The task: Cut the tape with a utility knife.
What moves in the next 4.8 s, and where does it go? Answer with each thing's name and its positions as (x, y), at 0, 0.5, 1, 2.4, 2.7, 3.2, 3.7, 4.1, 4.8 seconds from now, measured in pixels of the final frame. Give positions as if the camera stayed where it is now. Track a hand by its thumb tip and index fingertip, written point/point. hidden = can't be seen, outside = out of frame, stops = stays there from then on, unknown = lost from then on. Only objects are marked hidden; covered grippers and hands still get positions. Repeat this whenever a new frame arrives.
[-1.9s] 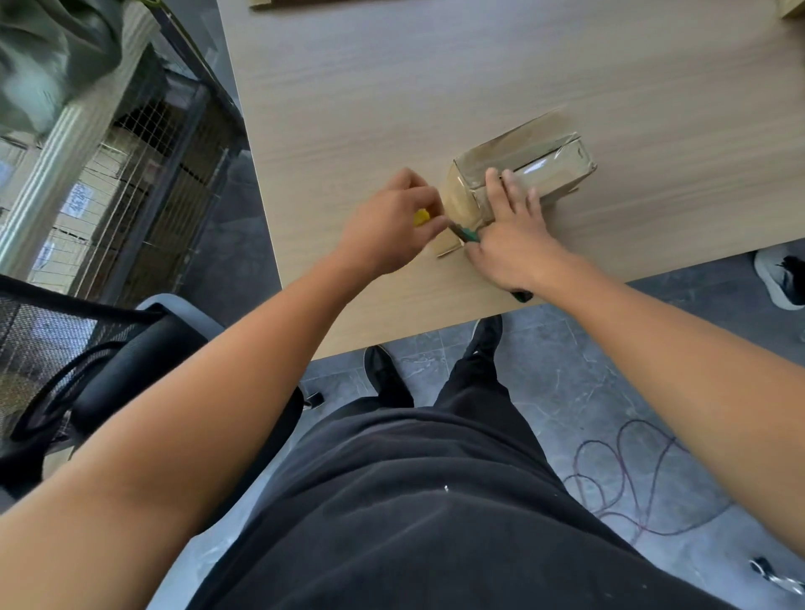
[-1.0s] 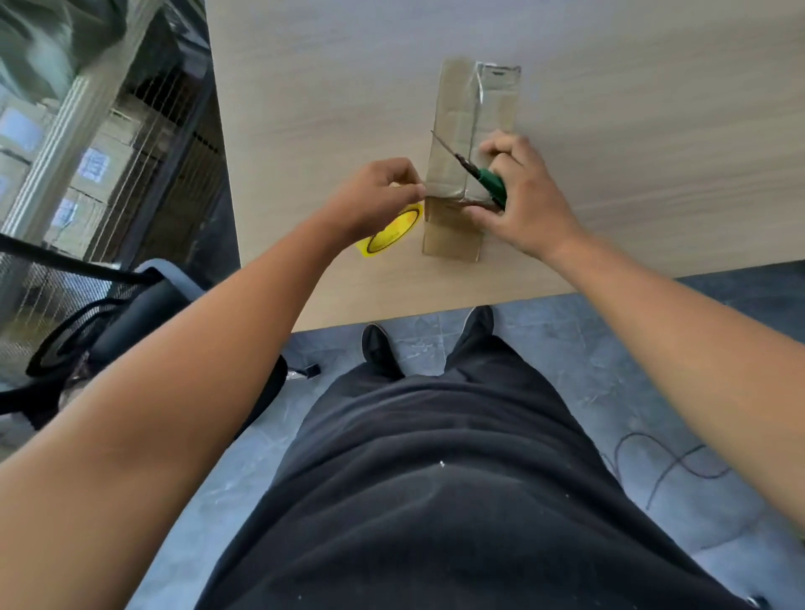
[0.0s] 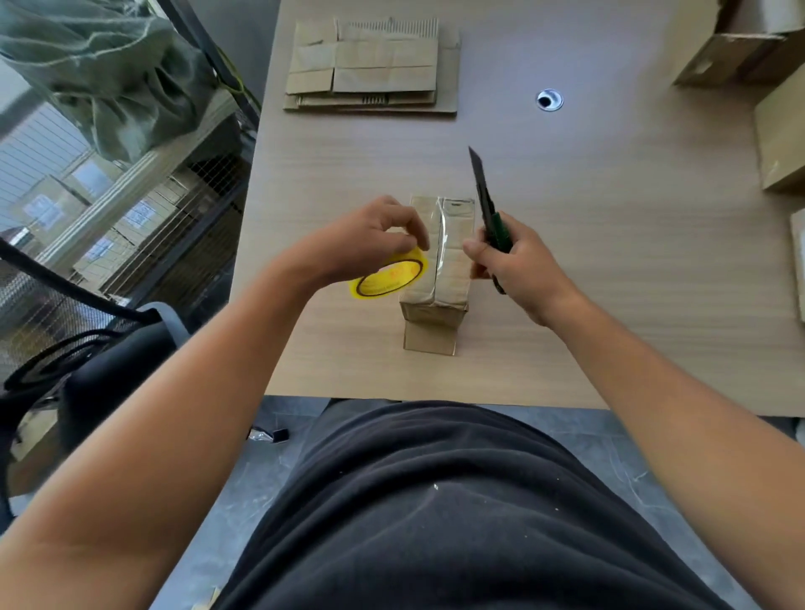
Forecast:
yellow tape roll: (389, 274) (430, 266) (447, 270) (369, 237) (370, 241) (369, 234) (353, 245) (334, 258) (431, 376)
green utility knife: (492, 224) (497, 223) (513, 219) (492, 237) (460, 192) (407, 235) (404, 244) (422, 226) (503, 317)
left hand: (412, 241)/(427, 248) (450, 237)/(473, 242) (465, 242)/(464, 208) (413, 208)/(398, 220) (418, 210)/(393, 221) (384, 219)/(384, 207) (362, 213)/(363, 214) (363, 219)/(371, 228) (420, 345)/(424, 330)
right hand: (465, 242)/(478, 248) (465, 250)/(472, 252) (482, 236)/(492, 255) (472, 221)/(479, 249) (455, 206)/(466, 221) (409, 238)/(424, 255) (409, 248)/(426, 249) (396, 230)/(406, 235) (459, 320)/(472, 331)

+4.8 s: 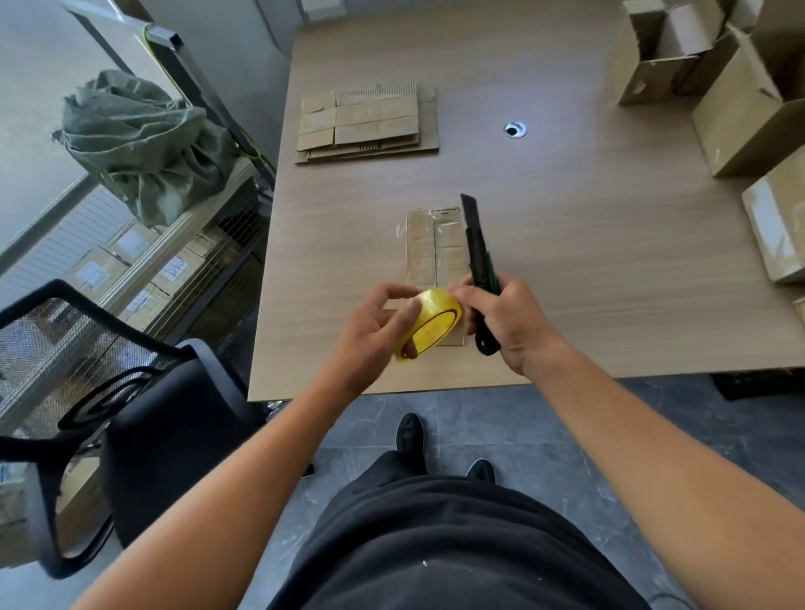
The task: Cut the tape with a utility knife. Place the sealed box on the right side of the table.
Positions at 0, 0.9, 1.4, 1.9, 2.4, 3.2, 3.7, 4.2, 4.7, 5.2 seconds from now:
yellow tape roll: (429, 323) (367, 306) (381, 309) (371, 309) (333, 326) (280, 349) stops
green utility knife: (482, 274) (494, 287) (443, 258) (423, 302) (416, 306) (351, 328) (359, 323) stops
left hand: (418, 302)/(422, 297) (412, 286)/(394, 293) (424, 285)/(406, 292) (392, 295)/(390, 293) (355, 302)/(352, 304) (302, 369)/(310, 342) (315, 336)/(297, 312) (415, 212)/(405, 192) (414, 214)/(413, 213) (429, 258)/(416, 251)
right hand: (450, 287)/(461, 293) (475, 285)/(478, 298) (436, 266)/(446, 278) (419, 299)/(438, 314) (417, 308)/(436, 316) (353, 335)/(366, 328) (347, 315)/(360, 293) (444, 220)/(458, 196) (447, 221)/(455, 193) (451, 257)/(468, 227)

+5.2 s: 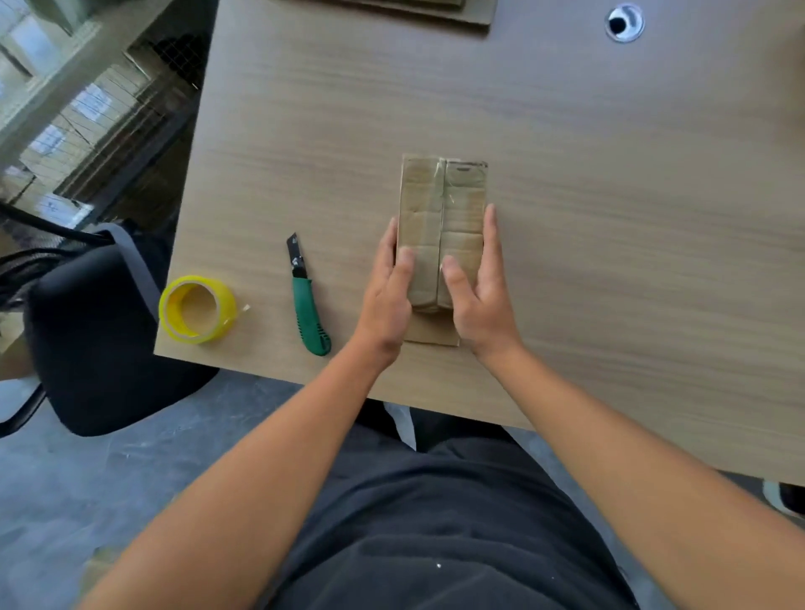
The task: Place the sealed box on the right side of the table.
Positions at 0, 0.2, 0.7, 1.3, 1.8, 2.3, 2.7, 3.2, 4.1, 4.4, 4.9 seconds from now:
small cardboard box with blue round sticker: (443, 234) (444, 229) (477, 232) (490, 205) (438, 226) (426, 276) (452, 273) (605, 223) outside stops
left hand: (412, 251)/(401, 223) (422, 240)/(403, 215) (458, 181)/(419, 181) (393, 178)/(424, 155) (356, 155)/(366, 167) (376, 252)/(385, 232) (381, 234)/(394, 235) (578, 228)/(587, 214) outside outside outside
right hand: (445, 261)/(485, 213) (457, 249)/(492, 207) (520, 228)/(553, 236) (589, 193)/(589, 177) (500, 252)/(599, 225) (418, 333)/(458, 312) (462, 319)/(509, 302) (655, 273)/(717, 257) outside outside outside

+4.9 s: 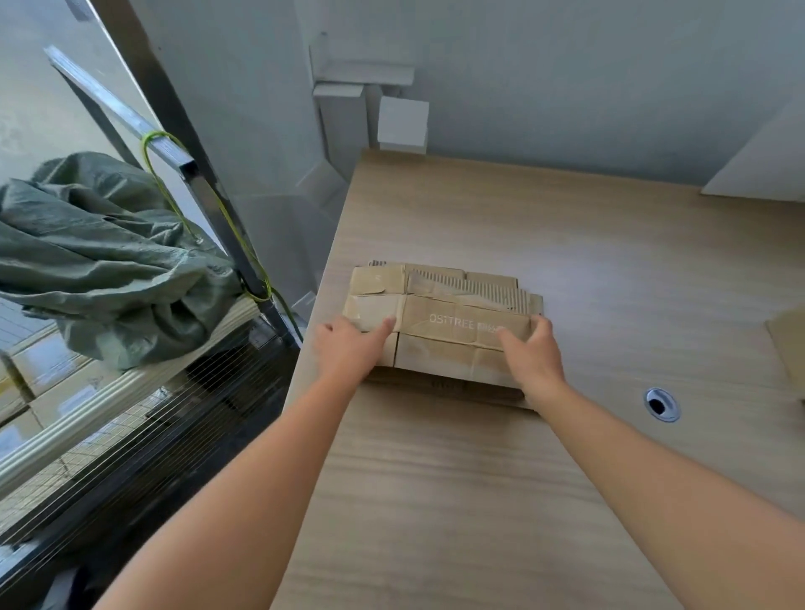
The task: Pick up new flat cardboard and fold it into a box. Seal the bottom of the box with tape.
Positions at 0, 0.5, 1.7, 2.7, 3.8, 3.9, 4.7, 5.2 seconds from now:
cardboard box with torn corrugated flap: (440, 325) (564, 539) outside outside outside outside outside outside
left hand: (393, 314)/(346, 322) (460, 572)/(472, 519) outside outside outside outside outside outside
right hand: (501, 327)/(529, 314) (760, 568)/(695, 527) outside outside outside outside outside outside

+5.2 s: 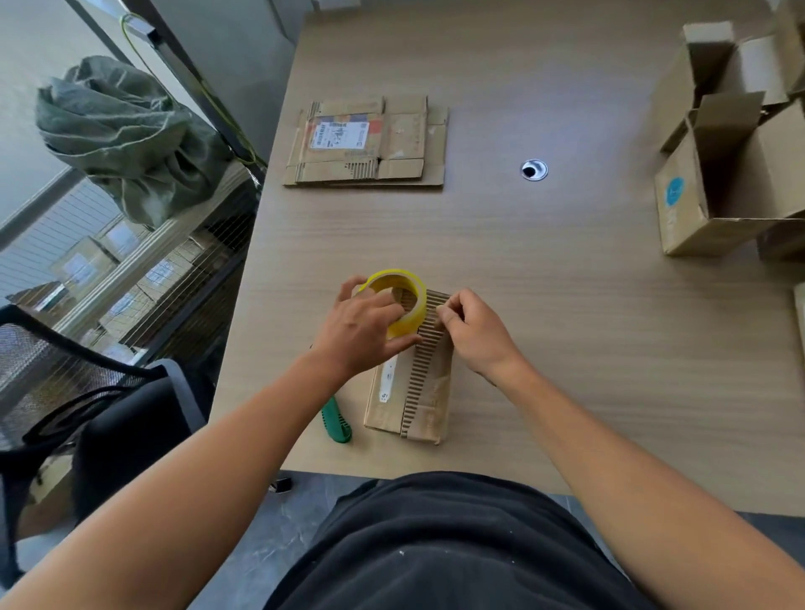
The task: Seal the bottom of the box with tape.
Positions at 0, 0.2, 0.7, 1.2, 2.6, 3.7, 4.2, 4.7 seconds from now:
yellow tape roll: (394, 302) (393, 301) (451, 273) (397, 285) hidden (288, 348) (290, 351) (307, 320)
cardboard box with torn corrugated flap: (411, 367) (414, 366) (426, 331) (409, 332) (409, 322) (392, 321) (389, 314) (396, 300)
left hand: (416, 335)/(392, 325) (419, 340)/(398, 325) (438, 303)/(453, 291) (419, 289)/(394, 289) (355, 341)/(351, 312) (317, 336)/(306, 320) (337, 330)/(338, 334) (351, 296)/(341, 301)
right hand: (441, 308)/(447, 317) (435, 306)/(443, 310) (482, 292)/(489, 302) (489, 260)/(497, 270) (471, 282)/(474, 292) (397, 294)/(403, 250) (395, 293)/(405, 256) (405, 279)/(433, 243)

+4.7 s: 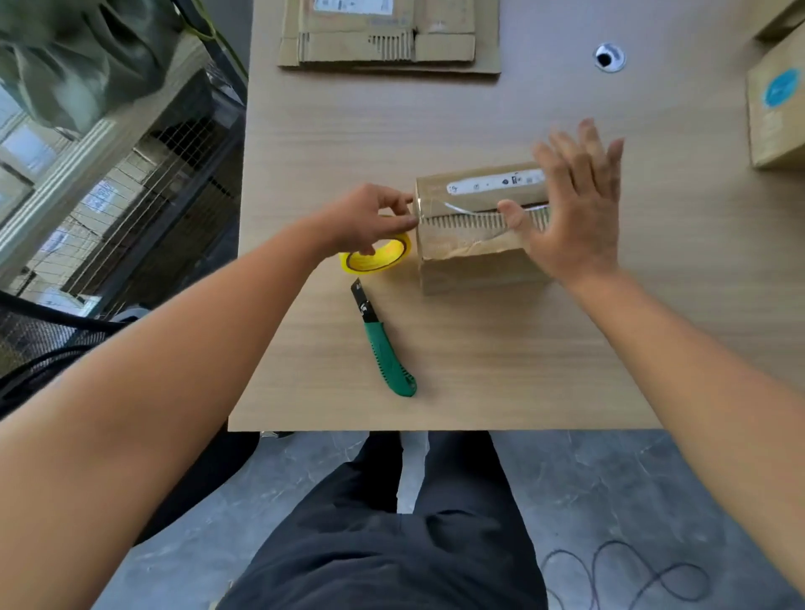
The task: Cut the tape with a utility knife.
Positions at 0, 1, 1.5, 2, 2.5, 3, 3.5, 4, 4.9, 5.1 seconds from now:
yellow tape roll: (375, 254) (391, 281) (373, 274) (377, 290) (394, 296) (356, 339) (348, 308) (359, 313) (461, 357) (536, 371)
green utility knife: (381, 341) (458, 247) (430, 247) (436, 262) (439, 302) (434, 305) (437, 320) (447, 287) (582, 298) (610, 297)
cardboard box with torn corrugated flap: (484, 226) (521, 239) (500, 231) (493, 231) (506, 263) (499, 255) (494, 252) (488, 250) stops
left hand: (414, 221)/(401, 228) (435, 243)/(420, 250) (389, 247)/(386, 241) (398, 267)/(402, 255) (404, 300)/(403, 280) (389, 312)/(385, 313) (368, 306)/(366, 311) (374, 289)/(393, 300) (460, 324)/(501, 337) (534, 335)/(571, 348)
right hand: (506, 197)/(540, 147) (447, 267)/(474, 247) (423, 258)/(452, 245) (427, 275)/(450, 250) (432, 315)/(454, 306) (430, 315)/(450, 305) (419, 327)/(440, 312) (424, 304)/(456, 290) (533, 328)/(536, 321) (556, 336)/(555, 320)

